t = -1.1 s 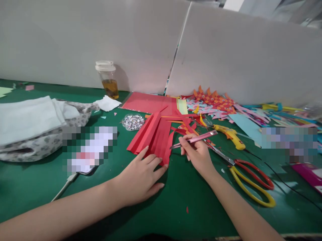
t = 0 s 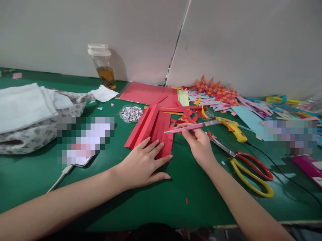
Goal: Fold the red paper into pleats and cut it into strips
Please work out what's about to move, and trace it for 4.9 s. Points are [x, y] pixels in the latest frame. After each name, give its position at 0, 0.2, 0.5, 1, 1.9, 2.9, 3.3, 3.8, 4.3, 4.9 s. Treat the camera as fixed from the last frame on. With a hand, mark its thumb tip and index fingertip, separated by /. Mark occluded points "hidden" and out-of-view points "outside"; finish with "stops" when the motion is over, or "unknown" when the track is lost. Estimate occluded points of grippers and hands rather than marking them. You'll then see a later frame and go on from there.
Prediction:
pink craft knife: [192, 127] [182, 124] [175, 127] [175, 126] [178, 123] [180, 123] [176, 126] [176, 128] [178, 127] [175, 129]
left hand: [169, 177]/[171, 156] [169, 178]/[171, 156] [169, 178]/[172, 156] [169, 178]/[171, 156] [169, 177]/[171, 156] [169, 179]/[171, 155] [171, 182]/[166, 159] [171, 183]/[163, 161] [171, 186]/[166, 160] [171, 187]/[166, 161]
right hand: [183, 128]/[179, 125] [176, 132]/[176, 121] [171, 134]/[170, 123] [170, 134]/[170, 123] [172, 131]/[173, 121] [174, 131]/[176, 122] [171, 133]/[172, 125] [171, 136]/[172, 129] [172, 134]/[174, 128] [170, 136]/[172, 130]

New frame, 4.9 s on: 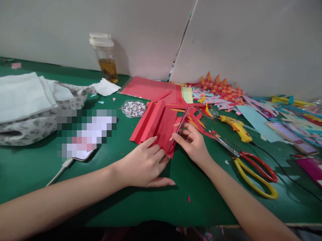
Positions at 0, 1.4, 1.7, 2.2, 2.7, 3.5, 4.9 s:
pink craft knife: [180, 126] [182, 125] [185, 123] [181, 126] [181, 126] [187, 122] [188, 122]
right hand: [175, 133]/[176, 127] [175, 131]/[177, 125] [178, 128]/[180, 122] [174, 133]/[176, 126] [175, 131]/[177, 125] [180, 129]/[183, 122] [180, 128]/[183, 122]

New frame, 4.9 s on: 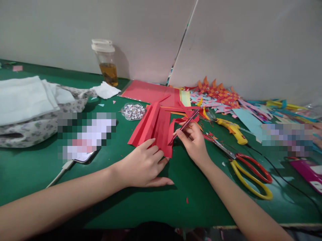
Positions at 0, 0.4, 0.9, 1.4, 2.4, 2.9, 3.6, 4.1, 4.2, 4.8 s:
pink craft knife: [186, 125] [187, 124] [193, 123] [197, 123] [194, 128] [181, 131] [184, 132] [182, 130] [181, 131] [199, 126]
narrow red paper strip: [171, 134] [171, 134] [171, 134] [171, 134] [171, 134] [172, 134] [173, 135] [174, 138] [173, 139] [192, 124]
left hand: [172, 185]/[167, 159] [172, 185]/[167, 157] [171, 184]/[166, 157] [171, 179]/[169, 156] [170, 180]/[170, 155] [170, 179]/[170, 156] [169, 174]/[167, 151] [169, 174]/[167, 152] [169, 173]/[166, 152] [167, 171]/[166, 153]
right hand: [178, 130]/[181, 125] [178, 130]/[181, 124] [183, 128]/[187, 125] [188, 128]/[192, 131] [179, 132]/[187, 133] [168, 142]/[175, 135] [170, 141]/[176, 133] [168, 149]/[175, 129] [168, 149]/[174, 130] [197, 132]/[195, 126]

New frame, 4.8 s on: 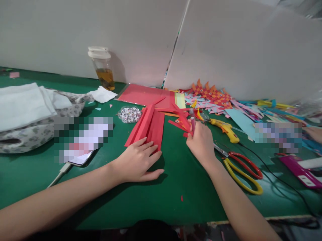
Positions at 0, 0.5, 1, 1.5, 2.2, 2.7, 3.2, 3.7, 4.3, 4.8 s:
pleated red paper sheet: [148, 130] [150, 130] [152, 131] [153, 131] [153, 133] [153, 134] [155, 136] [155, 137] [163, 131] [167, 132]
pink craft knife: [193, 127] [197, 126] [201, 129] [190, 131] [187, 133] [179, 141] [175, 134] [186, 127] [190, 140] [188, 136]
narrow red paper strip: [185, 125] [185, 137] [183, 142] stops
left hand: [162, 171]/[161, 154] [161, 170]/[164, 153] [161, 174]/[171, 167] [158, 160]/[166, 146] [155, 154]/[158, 154] [158, 157]/[161, 156] [157, 158]/[158, 160] [155, 157]/[160, 159] [151, 146]/[165, 146] [157, 154]/[170, 151]
right hand: [191, 133]/[189, 127] [186, 127]/[186, 132] [195, 124]/[194, 128] [180, 136]/[181, 134] [180, 140]/[181, 140] [175, 136]/[175, 144] [170, 136]/[171, 136] [179, 129]/[181, 131] [181, 131]/[180, 136] [175, 135]/[185, 135]

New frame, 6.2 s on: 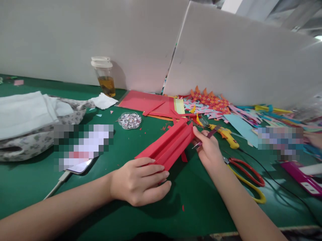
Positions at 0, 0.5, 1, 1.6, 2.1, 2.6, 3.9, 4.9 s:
pleated red paper sheet: [166, 147] [165, 135] [163, 134] [162, 140] [164, 140] [163, 141] [166, 140] [165, 138]
pink craft knife: [206, 137] [207, 137] [208, 137] [199, 134] [181, 152] [181, 151] [182, 147] [194, 132]
left hand: [164, 186]/[168, 184] [150, 156]/[163, 153] [149, 153]/[153, 152] [154, 158]/[153, 156] [141, 145]/[147, 136] [136, 141]/[131, 131] [152, 156]/[152, 133] [147, 149]/[149, 130]
right hand: [192, 129]/[205, 137] [194, 128]/[206, 137] [196, 132]/[206, 137] [195, 131]/[189, 140] [177, 140]/[174, 156] [178, 138]/[174, 154] [181, 137]/[177, 151] [189, 131]/[188, 131]

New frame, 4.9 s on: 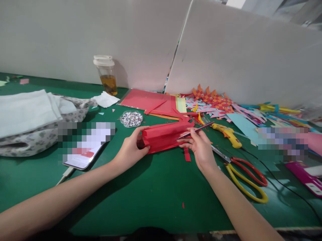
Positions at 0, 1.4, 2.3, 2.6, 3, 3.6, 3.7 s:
pink craft knife: [195, 131] [189, 133] [190, 132] [190, 132] [191, 132] [189, 131] [187, 133]
left hand: [148, 147]/[150, 128] [140, 140]/[142, 126] [147, 146]/[147, 128] [150, 148]/[144, 123] [149, 150]/[151, 128] [146, 148]/[150, 132] [146, 149]/[152, 132]
right hand: [190, 129]/[189, 130] [183, 133]/[186, 134] [184, 133]/[185, 135] [184, 134]/[185, 135] [184, 134]/[185, 135] [183, 132]/[184, 132] [180, 133]/[182, 133]

